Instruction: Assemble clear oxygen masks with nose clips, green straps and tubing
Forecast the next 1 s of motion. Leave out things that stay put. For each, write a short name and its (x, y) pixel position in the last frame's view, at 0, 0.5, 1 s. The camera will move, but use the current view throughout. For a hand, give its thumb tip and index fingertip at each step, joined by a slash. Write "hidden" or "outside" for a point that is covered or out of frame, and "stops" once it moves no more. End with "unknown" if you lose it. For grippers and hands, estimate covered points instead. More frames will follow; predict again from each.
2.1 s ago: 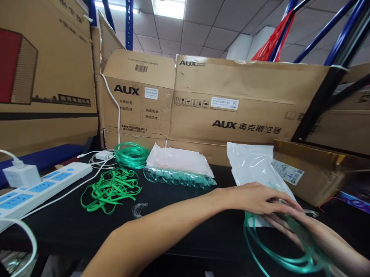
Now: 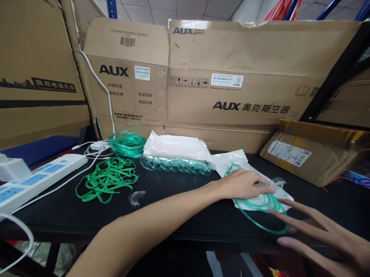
oxygen mask with coiled green tubing: (260, 199) (256, 193) (254, 194)
left hand: (278, 191)/(274, 190) (285, 203)/(282, 201) (253, 200)/(242, 183)
right hand: (278, 237)/(266, 215) (278, 218)/(264, 214) (259, 223)/(251, 209)

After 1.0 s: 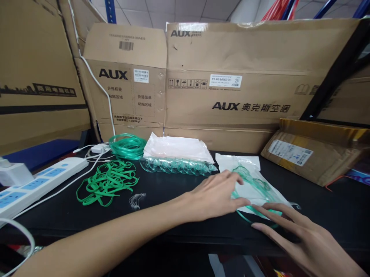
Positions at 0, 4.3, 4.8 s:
oxygen mask with coiled green tubing: (255, 195) (253, 162) (253, 162)
white packaging pouch: (250, 183) (258, 166) (258, 166)
clear oxygen mask: hidden (204, 167) (220, 166)
right hand: (260, 224)/(253, 210) (205, 172)/(197, 160) (213, 171)/(206, 154)

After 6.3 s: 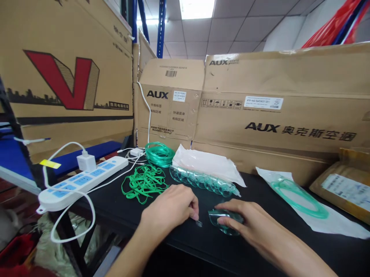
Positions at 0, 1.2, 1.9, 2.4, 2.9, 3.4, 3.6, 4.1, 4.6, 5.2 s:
clear oxygen mask: (225, 221) (223, 225) (223, 230) (222, 226) (224, 231) (223, 231) (224, 229) (225, 221) (222, 221) (225, 229)
metal nose clip: (198, 222) (204, 214) (208, 217) (207, 213) (206, 214) (206, 212) (206, 211) (209, 205) (211, 206) (211, 210)
left hand: (191, 209)/(196, 217) (199, 210)/(208, 216) (207, 209)/(214, 212) (207, 212)/(212, 206) (209, 214)/(213, 205) (209, 214)/(211, 206) (209, 215)/(211, 205) (208, 209)/(201, 220) (207, 212)/(206, 217) (210, 215)/(206, 224)
right hand: (218, 216)/(213, 208) (219, 226)/(216, 213) (217, 224)/(213, 218) (210, 222)/(208, 218) (215, 222)/(208, 215) (218, 221)/(210, 217) (219, 221)/(211, 216) (218, 224)/(216, 210) (216, 224)/(216, 211) (222, 227)/(221, 218)

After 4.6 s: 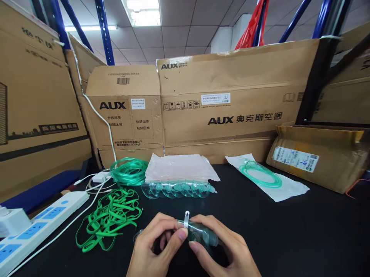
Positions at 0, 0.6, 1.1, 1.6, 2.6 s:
clear oxygen mask: (199, 234) (202, 245) (193, 237) (195, 238) (199, 246)
metal nose clip: (186, 220) (186, 225) (187, 221) (189, 229) (191, 241)
left hand: (182, 229)/(183, 234) (184, 234)/(184, 244) (185, 227)/(185, 235) (184, 235)/(186, 239) (185, 245)/(187, 246)
right hand: (194, 240)/(190, 226) (199, 243)/(193, 236) (199, 238)/(186, 225) (204, 250)/(193, 221) (192, 244)/(195, 245)

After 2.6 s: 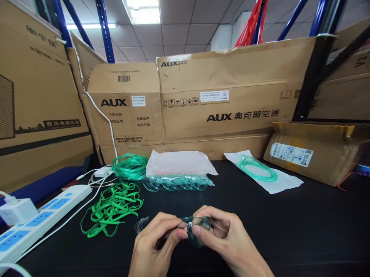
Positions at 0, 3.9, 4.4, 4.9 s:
clear oxygen mask: (197, 230) (193, 231) (195, 228) (197, 219)
metal nose clip: (190, 225) (183, 225) (183, 224) (188, 214)
left hand: (184, 229)/(186, 231) (183, 236)/(189, 232) (182, 235)/(190, 229) (122, 215)/(127, 209)
right hand: (190, 227)/(194, 229) (190, 249)/(187, 216) unknown

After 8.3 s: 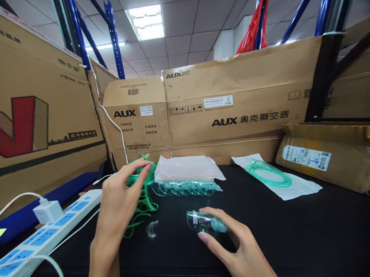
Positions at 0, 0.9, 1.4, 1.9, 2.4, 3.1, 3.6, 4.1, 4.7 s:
clear oxygen mask: (205, 222) (208, 220) (214, 212) (222, 207) (221, 208) (215, 208) (217, 207) (211, 206) (210, 204)
metal nose clip: (195, 218) (198, 214) (204, 203) (213, 197) hidden hidden hidden hidden hidden
green elastic strap: (143, 173) (177, 207) (190, 211) (205, 216) (195, 203) (193, 203) (194, 206) (196, 206) (198, 209)
left hand: (149, 168)/(149, 164) (156, 209)/(161, 205) unknown
right hand: (203, 231)/(200, 215) (202, 224)/(203, 215) (207, 212)/(210, 212) (216, 206)/(217, 201) (221, 207)/(220, 197) (215, 213)/(218, 204) (212, 217)/(222, 202) (216, 218)/(214, 215) (219, 215)/(217, 220)

